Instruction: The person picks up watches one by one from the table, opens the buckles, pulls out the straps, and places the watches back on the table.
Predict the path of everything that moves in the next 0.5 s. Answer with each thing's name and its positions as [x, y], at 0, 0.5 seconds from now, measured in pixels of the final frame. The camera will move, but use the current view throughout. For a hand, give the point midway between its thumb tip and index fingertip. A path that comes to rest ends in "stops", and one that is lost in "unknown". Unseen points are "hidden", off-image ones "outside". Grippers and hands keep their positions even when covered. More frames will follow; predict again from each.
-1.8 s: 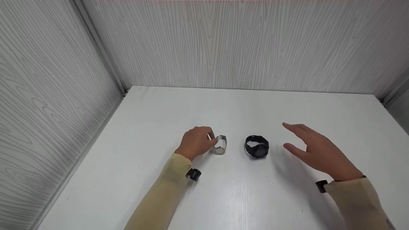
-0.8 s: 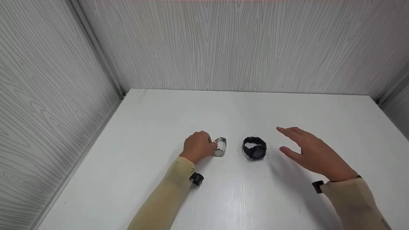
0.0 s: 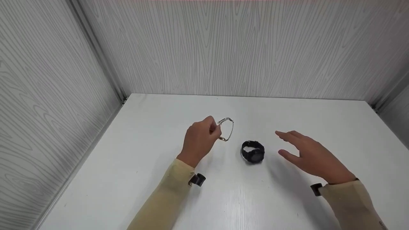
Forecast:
white strap watch: [226, 129] [239, 132]
left hand: [214, 127] [229, 124]

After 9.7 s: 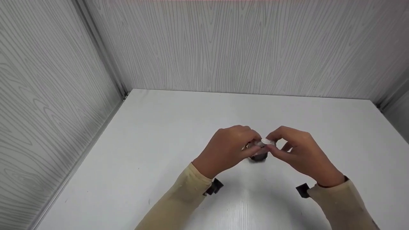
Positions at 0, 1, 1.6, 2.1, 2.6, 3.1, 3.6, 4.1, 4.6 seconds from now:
white strap watch: [262, 148] [264, 145] [264, 146] [264, 145] [259, 149] [260, 153] [260, 155] stops
left hand: [255, 141] [252, 142] [258, 143] [259, 141] [261, 142] [261, 144] [260, 145] [259, 148] [258, 149]

